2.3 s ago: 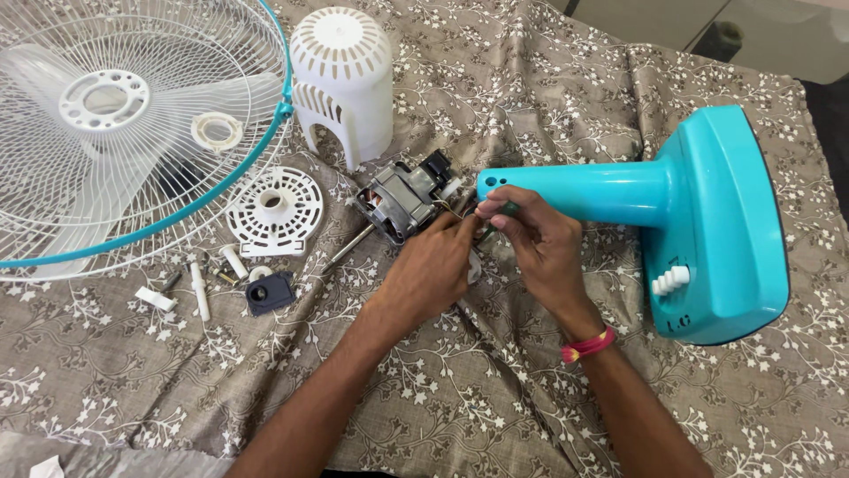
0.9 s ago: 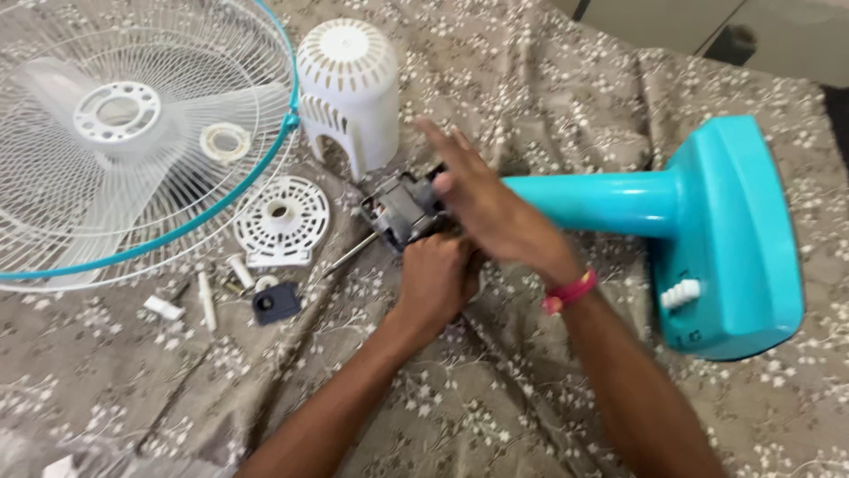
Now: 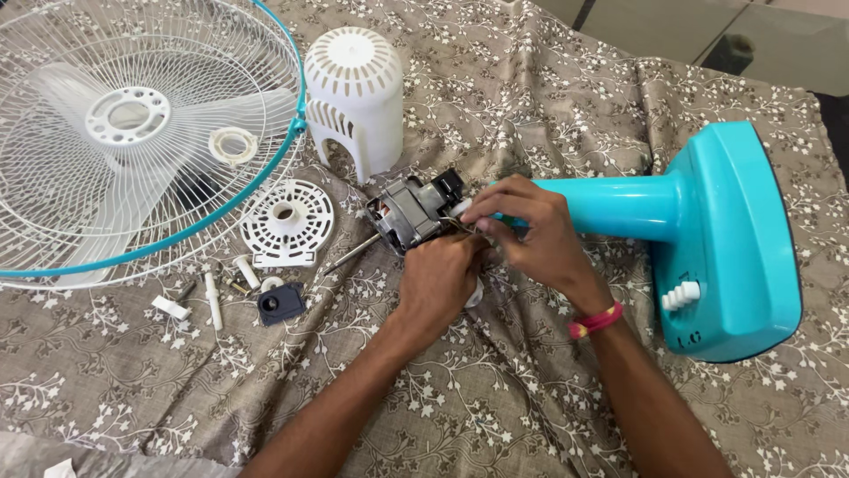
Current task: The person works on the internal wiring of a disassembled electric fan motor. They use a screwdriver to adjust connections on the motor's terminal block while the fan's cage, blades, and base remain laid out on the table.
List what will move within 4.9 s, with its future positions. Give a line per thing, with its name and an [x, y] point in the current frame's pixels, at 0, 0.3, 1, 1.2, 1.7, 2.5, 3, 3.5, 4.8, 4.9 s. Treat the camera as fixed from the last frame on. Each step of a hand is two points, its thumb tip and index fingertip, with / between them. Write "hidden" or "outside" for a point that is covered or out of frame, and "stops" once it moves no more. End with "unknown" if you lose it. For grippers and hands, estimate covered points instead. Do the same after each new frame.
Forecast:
bundle of motor wires with white connectors: [475, 234] [480, 233] [486, 244] [487, 243] [493, 243] [491, 243] [491, 242] [497, 245] stops
right hand: [482, 223]/[466, 214] [539, 207]/[508, 201] [503, 262]/[501, 255] [501, 263]/[505, 256] [502, 246]/[504, 249] [499, 237]/[503, 237] [498, 236]/[507, 247] [503, 238]/[504, 238] [509, 248]/[509, 241] [507, 249]/[507, 243]

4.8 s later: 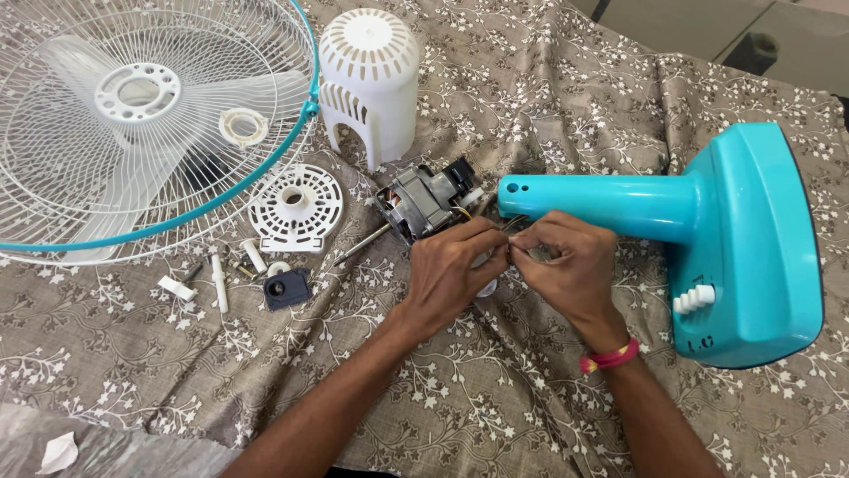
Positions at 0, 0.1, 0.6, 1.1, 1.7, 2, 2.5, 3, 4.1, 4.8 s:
right hand: [517, 243]/[518, 235] [516, 244]/[516, 238] [521, 237]/[522, 228] [515, 239]/[514, 226] [513, 242]/[512, 230] [514, 246]/[508, 234] stops

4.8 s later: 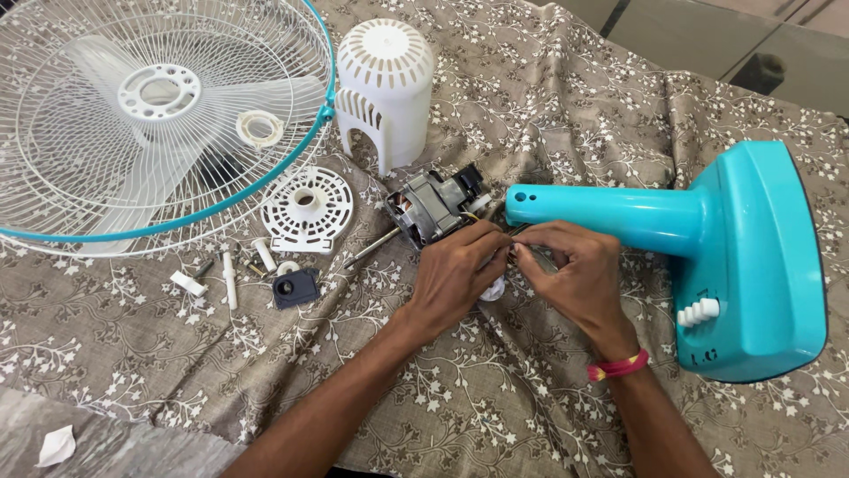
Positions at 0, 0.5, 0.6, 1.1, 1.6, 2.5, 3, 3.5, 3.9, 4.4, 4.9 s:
right hand: [520, 245]/[518, 232] [521, 246]/[519, 236] [520, 245]/[519, 234] [525, 244]/[520, 233] [528, 242]/[529, 229] [521, 239]/[522, 229] [517, 243]/[518, 233] [526, 245]/[521, 235] [527, 246]/[521, 239] [536, 235]/[530, 229] [522, 240]/[521, 226]

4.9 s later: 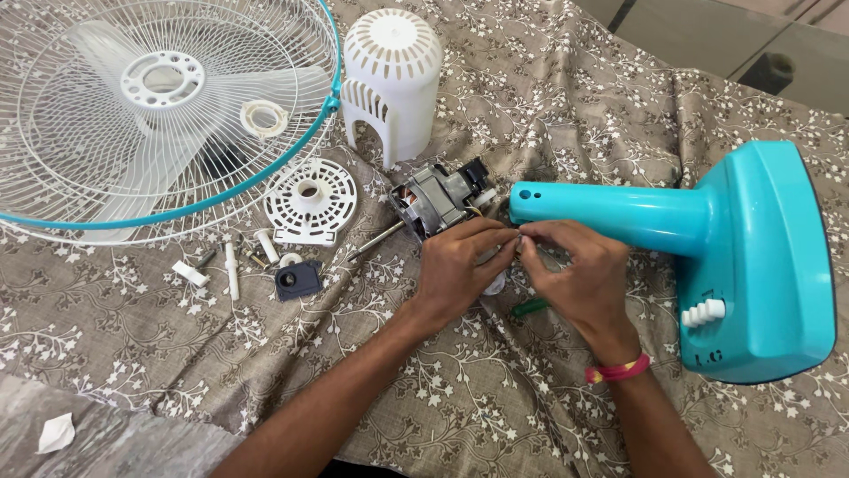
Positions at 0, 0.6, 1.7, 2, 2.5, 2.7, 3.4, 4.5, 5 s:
bundle of motor wires with white connectors: [517, 239] [516, 242] [515, 258] [518, 254] [522, 248] [522, 245] [519, 246] [519, 260] [522, 258]
left hand: [516, 247]/[513, 231] [514, 250]/[514, 237] [495, 246]/[518, 237] [504, 242]/[515, 232] [512, 244]/[518, 230] [515, 245]/[517, 231] stops
right hand: [527, 239]/[526, 225] [524, 240]/[526, 231] [535, 237]/[527, 241] [538, 233]/[535, 236] [533, 235]/[538, 228] [533, 233]/[538, 230] [523, 239]/[531, 234] [540, 240]/[524, 235] [544, 236]/[536, 237]

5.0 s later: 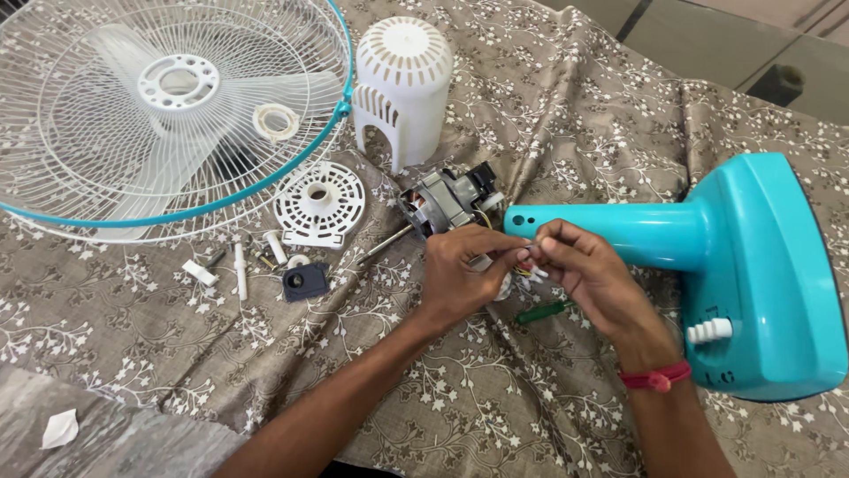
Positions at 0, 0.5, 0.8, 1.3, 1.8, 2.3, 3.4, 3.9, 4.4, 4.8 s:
left hand: [523, 253]/[527, 241] [524, 251]/[521, 238] [524, 251]/[522, 240] [524, 249]/[523, 235] [517, 248]/[511, 238] [521, 250]/[517, 237] [519, 252]/[513, 233] [521, 255]/[511, 237] [520, 254]/[515, 239] [516, 253]/[511, 231]
right hand: [548, 241]/[540, 243] [541, 251]/[532, 248] [542, 251]/[537, 248] [534, 245]/[529, 246] [542, 245]/[537, 243] [534, 244]/[532, 242] stops

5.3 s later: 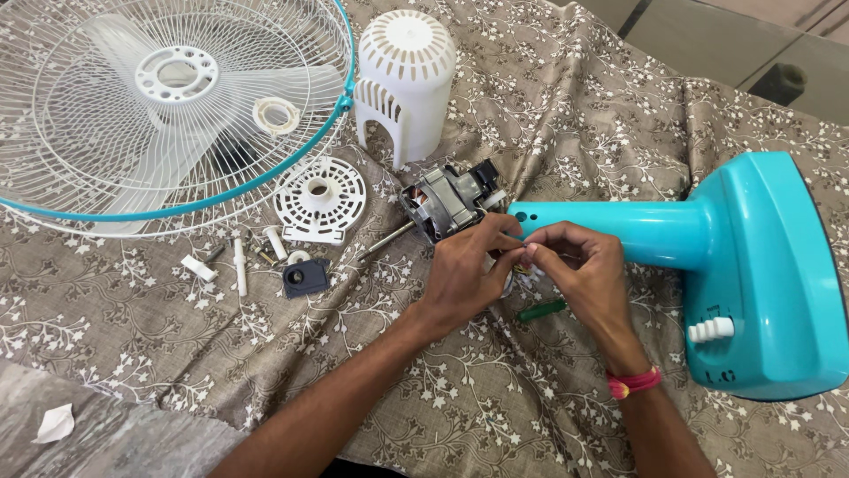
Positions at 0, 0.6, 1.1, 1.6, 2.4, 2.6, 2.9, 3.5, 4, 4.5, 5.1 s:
left hand: [522, 253]/[513, 228] [522, 249]/[512, 226] [517, 247]/[510, 223] [518, 247]/[509, 225] [516, 247]/[514, 222] [514, 249]/[514, 223] [520, 250]/[518, 220] [519, 250]/[518, 225] [514, 247]/[517, 239] [502, 255]/[523, 245] [510, 246]/[512, 243]

